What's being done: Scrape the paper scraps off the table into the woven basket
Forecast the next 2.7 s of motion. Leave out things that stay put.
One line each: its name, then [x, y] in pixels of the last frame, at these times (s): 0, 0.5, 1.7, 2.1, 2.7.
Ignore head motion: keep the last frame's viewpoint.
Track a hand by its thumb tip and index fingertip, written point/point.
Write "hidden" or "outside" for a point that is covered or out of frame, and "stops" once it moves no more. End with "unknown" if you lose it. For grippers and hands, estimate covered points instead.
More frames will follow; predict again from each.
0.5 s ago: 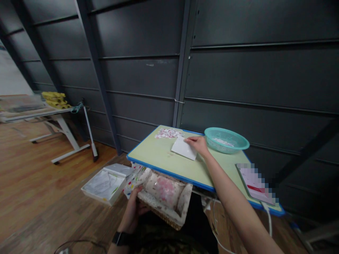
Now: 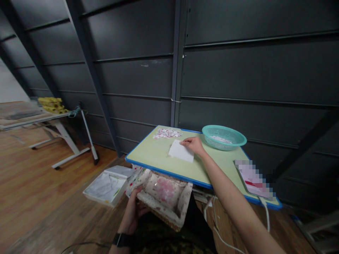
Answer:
white plastic scraper: [181, 151] [176, 156] [181, 147] [185, 144] [189, 149]
right hand: [182, 142]/[182, 144] [176, 148]/[177, 150] [183, 139]/[182, 139] [189, 135]/[187, 137] [191, 139]/[191, 141]

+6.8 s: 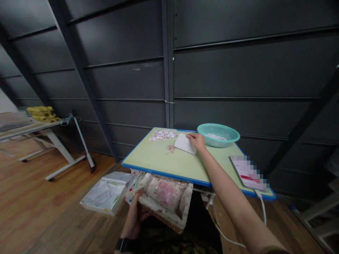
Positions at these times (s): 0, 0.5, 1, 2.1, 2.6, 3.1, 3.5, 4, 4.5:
white plastic scraper: [185, 143] [187, 145] [184, 147] [188, 146] [186, 149] [184, 148] [180, 149] [178, 150] [175, 154]
right hand: [188, 136]/[186, 137] [190, 136]/[188, 137] [186, 137]/[184, 139] [191, 136]/[191, 138] [188, 139]/[187, 140] [185, 139]/[184, 141] [180, 141]/[181, 143] [178, 143]/[178, 144] [176, 146]/[176, 148]

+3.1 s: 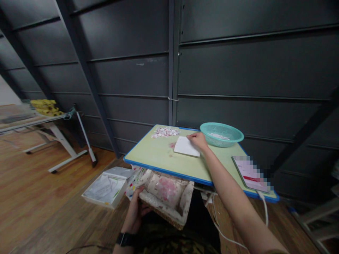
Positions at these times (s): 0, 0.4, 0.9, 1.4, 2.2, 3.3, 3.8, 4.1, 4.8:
white plastic scraper: [186, 147] [182, 147] [180, 149] [176, 152] [172, 152] [184, 146] [184, 148] [186, 146] [186, 150]
right hand: [187, 137]/[186, 140] [183, 139]/[183, 141] [180, 141]/[180, 142] [178, 144]/[178, 146] [174, 143]/[174, 145] [187, 137]/[187, 140] [185, 139]/[185, 142] [187, 137]/[188, 140] [184, 141]/[187, 145]

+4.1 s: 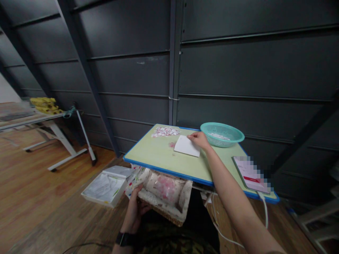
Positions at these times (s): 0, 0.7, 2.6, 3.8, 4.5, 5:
white plastic scraper: [186, 146] [187, 149] [179, 156] [190, 139] [184, 145] [181, 148]
right hand: [188, 137]/[188, 140] [184, 140]/[187, 144] [178, 148]/[181, 149] [197, 131]/[197, 134] [187, 136]/[187, 139] [183, 138]/[183, 141]

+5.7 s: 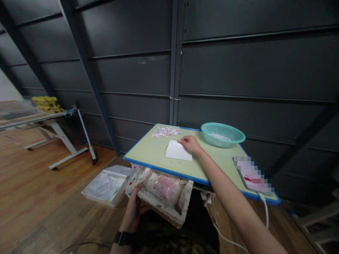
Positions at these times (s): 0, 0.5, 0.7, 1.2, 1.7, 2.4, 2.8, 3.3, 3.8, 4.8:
white plastic scraper: [178, 151] [177, 155] [172, 159] [181, 140] [186, 138] [181, 139] [187, 139] [187, 142] [187, 142] [183, 145]
right hand: [178, 141]/[179, 145] [176, 148]/[180, 149] [172, 152]/[176, 152] [186, 132]/[185, 135] [192, 134]/[189, 129] [186, 140]/[184, 136] [191, 139]/[189, 134] [189, 140]/[188, 136] [189, 140]/[188, 136] [186, 144]/[188, 142]

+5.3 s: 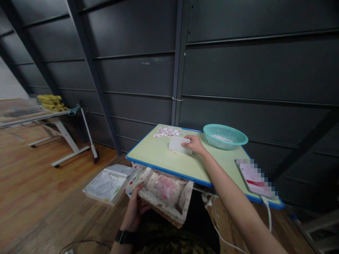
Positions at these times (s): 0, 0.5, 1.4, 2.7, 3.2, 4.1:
white plastic scraper: [180, 145] [181, 146] [168, 161] [186, 143] [187, 143] [188, 146]
right hand: [183, 145]/[184, 143] [184, 144]/[185, 143] [171, 161]/[172, 158] [190, 140]/[188, 141] stops

